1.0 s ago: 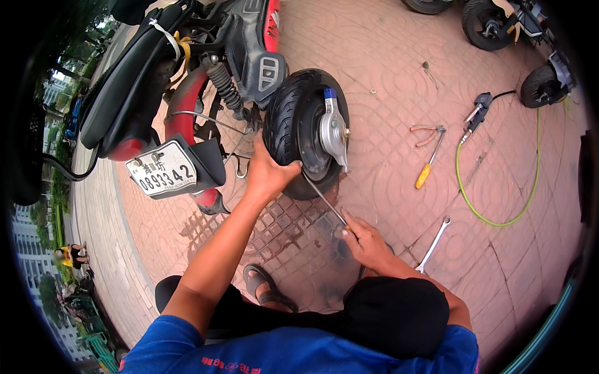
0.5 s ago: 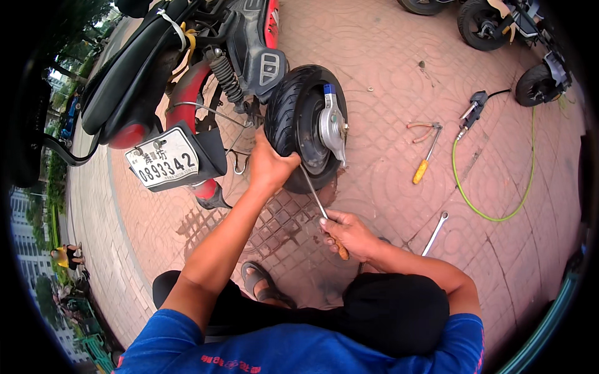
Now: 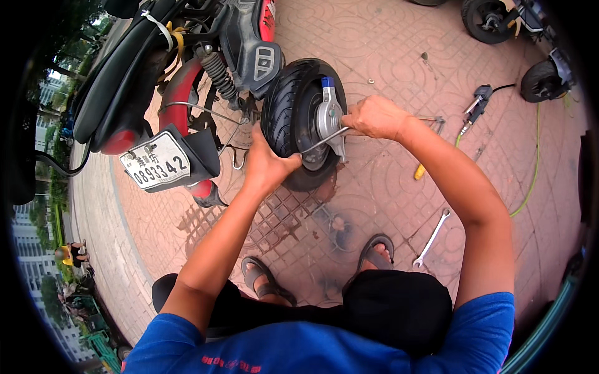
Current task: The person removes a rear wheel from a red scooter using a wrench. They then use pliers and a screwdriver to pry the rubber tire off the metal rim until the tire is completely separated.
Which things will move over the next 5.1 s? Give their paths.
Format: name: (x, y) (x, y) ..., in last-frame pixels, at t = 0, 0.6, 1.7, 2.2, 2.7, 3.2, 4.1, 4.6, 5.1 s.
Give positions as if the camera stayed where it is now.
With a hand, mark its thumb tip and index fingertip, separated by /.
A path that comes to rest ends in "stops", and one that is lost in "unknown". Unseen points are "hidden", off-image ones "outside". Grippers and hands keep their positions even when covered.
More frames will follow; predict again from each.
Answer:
black rubber tire: (283, 117) (308, 111) (340, 102) (338, 101) (342, 98) (361, 101) (354, 92) (355, 95) (351, 98)
metal wheel rim with hub: (320, 123) (331, 110) (307, 111) (309, 114) (315, 114) (336, 120) (322, 105) (325, 110) (319, 111)
orange-handled pry tool: (341, 132) (391, 158) (270, 157) (254, 151) (238, 150) (210, 154) (283, 73) (237, 103) (319, 97)
left hand: (296, 154)/(269, 120) (334, 129)/(299, 112) (327, 108)/(313, 83) (327, 103)/(316, 89) (331, 106)/(320, 94) (337, 104)/(338, 83) (332, 97)/(336, 85) (348, 95)/(337, 86) (341, 111)/(328, 105)
right hand: (347, 135)/(354, 125) (392, 162)/(389, 155) (287, 169)/(296, 162) (280, 158)/(287, 154) (285, 145)/(289, 141) (351, 167)/(358, 161) (388, 84)/(393, 87) (383, 134)/(382, 134) (416, 103)/(417, 101)

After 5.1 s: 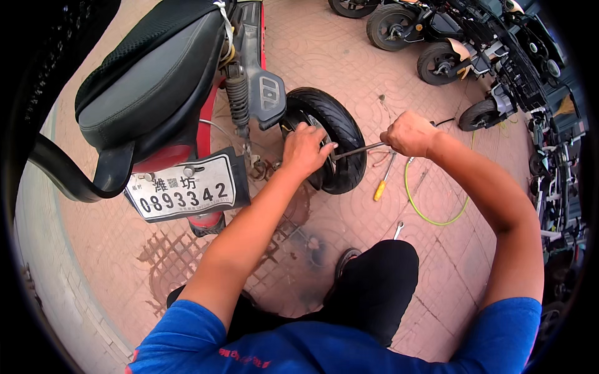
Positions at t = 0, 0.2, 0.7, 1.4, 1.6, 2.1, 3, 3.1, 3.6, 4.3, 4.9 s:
black rubber tire: (343, 137) (340, 138) (341, 137) (339, 147) (340, 151) (346, 138) (356, 168) (357, 168) (391, 183) (381, 197) (371, 184)
metal wheel rim with hub: (314, 145) (310, 144) (320, 150) (319, 149) (318, 145) (314, 143) (302, 168) (300, 172) (303, 182) (307, 182) (313, 174)
orange-handled pry tool: (373, 147) (375, 151) (390, 168) (376, 205) (376, 205) (376, 205) (376, 205) (376, 205) (376, 205) (376, 205) hidden
left hand: (334, 146)/(321, 140) (326, 154)/(312, 146) (332, 152)/(317, 143) (333, 155)/(321, 150) (335, 151)/(324, 147) (327, 155)/(319, 157) (288, 166)/(274, 152) (289, 172)/(276, 156) (293, 186)/(276, 163) (302, 180)/(288, 155) (332, 190)/(328, 169)
right hand: (393, 144)/(393, 142) (385, 151)/(386, 148) (390, 180)/(392, 180) (311, 108)/(328, 87) (307, 99)/(326, 91) (351, 98)/(363, 92) (381, 159)/(399, 151) (384, 162)/(403, 154) (409, 180)/(429, 167) (387, 204)/(411, 176) (372, 203)/(396, 175)

